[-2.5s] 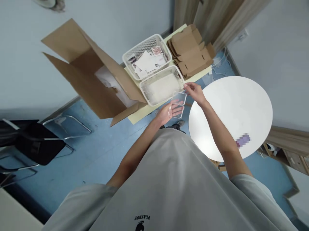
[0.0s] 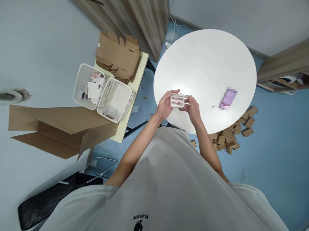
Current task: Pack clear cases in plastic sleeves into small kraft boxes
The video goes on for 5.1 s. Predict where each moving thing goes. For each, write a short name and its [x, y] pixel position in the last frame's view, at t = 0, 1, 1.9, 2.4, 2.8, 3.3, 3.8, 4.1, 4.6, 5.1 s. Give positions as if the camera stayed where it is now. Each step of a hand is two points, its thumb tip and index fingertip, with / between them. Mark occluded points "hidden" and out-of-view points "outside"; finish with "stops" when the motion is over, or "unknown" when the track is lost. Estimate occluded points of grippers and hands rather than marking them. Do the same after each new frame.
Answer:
clear plastic case: [178, 101] hidden [170, 78] stops
small card of press-on nails: [178, 101] hidden [170, 78] stops
translucent white plastic sleeve: hidden hidden [46, 148] [53, 141] [57, 137] [105, 88] [196, 75] [195, 75] [194, 75] [191, 81]
left hand: [172, 91]/[177, 91] [138, 111]/[138, 109] [74, 153]/[74, 143] [79, 155]/[81, 144] [69, 154]/[68, 147] [107, 120]/[95, 100] [184, 104]/[181, 106] [180, 97]/[179, 96] [177, 94]/[177, 94] [180, 96]/[180, 97]

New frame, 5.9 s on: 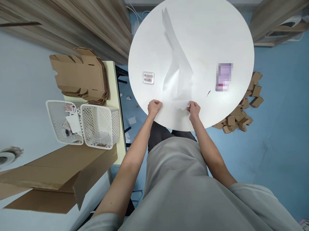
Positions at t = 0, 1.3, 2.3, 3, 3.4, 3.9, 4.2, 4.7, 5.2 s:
translucent white plastic sleeve: [177, 74] [185, 68] [176, 93] [174, 88] [176, 85] [177, 79] [175, 77] [176, 74] [175, 90]
left hand: [160, 103]/[159, 102] [165, 95]/[166, 95] [170, 101]/[169, 107] [169, 103]/[173, 98] [165, 102]/[169, 99] [171, 105]/[176, 95] [169, 96]/[170, 98] [178, 95]/[180, 82] [173, 101]/[174, 100]
right hand: [190, 101]/[190, 105] [168, 106]/[165, 105] [175, 103]/[177, 108] [180, 110]/[172, 104] [177, 95]/[179, 92] [175, 105]/[174, 96] [178, 95]/[177, 94] [174, 91]/[174, 82] [177, 101]/[177, 98]

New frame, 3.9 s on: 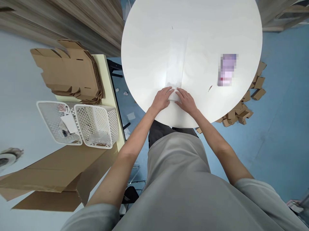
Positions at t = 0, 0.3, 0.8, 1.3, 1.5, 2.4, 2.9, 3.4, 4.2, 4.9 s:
translucent white plastic sleeve: [176, 74] [174, 72] [174, 68] [174, 86] [174, 82] [175, 89] [145, 59] [142, 61] stops
small kraft box: hidden hidden hidden hidden hidden hidden [69, 72] [70, 67] [86, 73] [106, 79]
left hand: [170, 102]/[175, 91] [167, 92]/[169, 95] [177, 91]/[179, 77] [172, 98]/[173, 96] [171, 91]/[169, 84] [169, 94]/[164, 91] [147, 76]/[144, 67] [89, 103]/[81, 97] [99, 111]/[96, 105] [91, 91]/[98, 86]
right hand: [175, 101]/[173, 92] [177, 92]/[177, 90] [173, 86]/[172, 77] [177, 97]/[176, 95] [175, 88]/[177, 80] [178, 88]/[178, 84] [149, 60]/[154, 61] [101, 97]/[95, 88] unknown

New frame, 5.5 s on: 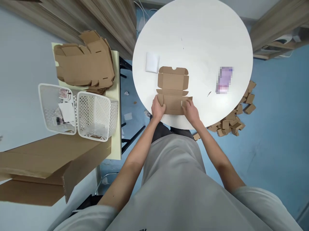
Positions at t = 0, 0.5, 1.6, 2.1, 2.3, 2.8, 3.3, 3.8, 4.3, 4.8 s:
translucent white plastic sleeve: [153, 62] [153, 62] [153, 62] [153, 62] [153, 62] [153, 62] [153, 62] [151, 61] [172, 99] [179, 96]
small kraft box: [173, 92] [169, 88] [173, 88] [173, 89] [172, 89] [173, 89] [178, 91] [183, 87] stops
left hand: [163, 104]/[158, 95] [163, 111]/[161, 99] [160, 98]/[157, 95] [162, 99]/[161, 98] [161, 101]/[161, 101] [161, 101]/[163, 100] [166, 101]/[166, 101] [158, 62]/[150, 57] [168, 99]/[164, 94] [175, 99]/[176, 96]
right hand: [183, 107]/[182, 101] [175, 90]/[178, 83] [177, 106]/[179, 88] [175, 108]/[178, 89] [171, 109]/[177, 89] [189, 100]/[189, 101] [186, 102]/[187, 103] [199, 102]/[200, 108] [176, 102]/[177, 100] [179, 99]/[180, 101]

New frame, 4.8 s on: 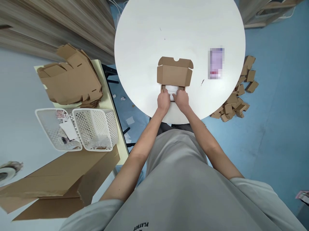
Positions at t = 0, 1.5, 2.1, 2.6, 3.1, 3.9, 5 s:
small kraft box: [174, 81] [173, 96] [174, 95] [173, 93] [178, 91] hidden hidden
left hand: [168, 95]/[169, 92] [161, 96]/[162, 94] [163, 97]/[162, 94] [164, 97]/[161, 92] [169, 95]/[163, 89] [181, 97]/[183, 92] [111, 145]/[112, 141]
right hand: [173, 94]/[175, 96] [185, 90]/[184, 93] [186, 95]/[185, 98] [184, 94]/[183, 95] [189, 91]/[187, 91] [202, 106]/[200, 107] [95, 136]/[101, 135]

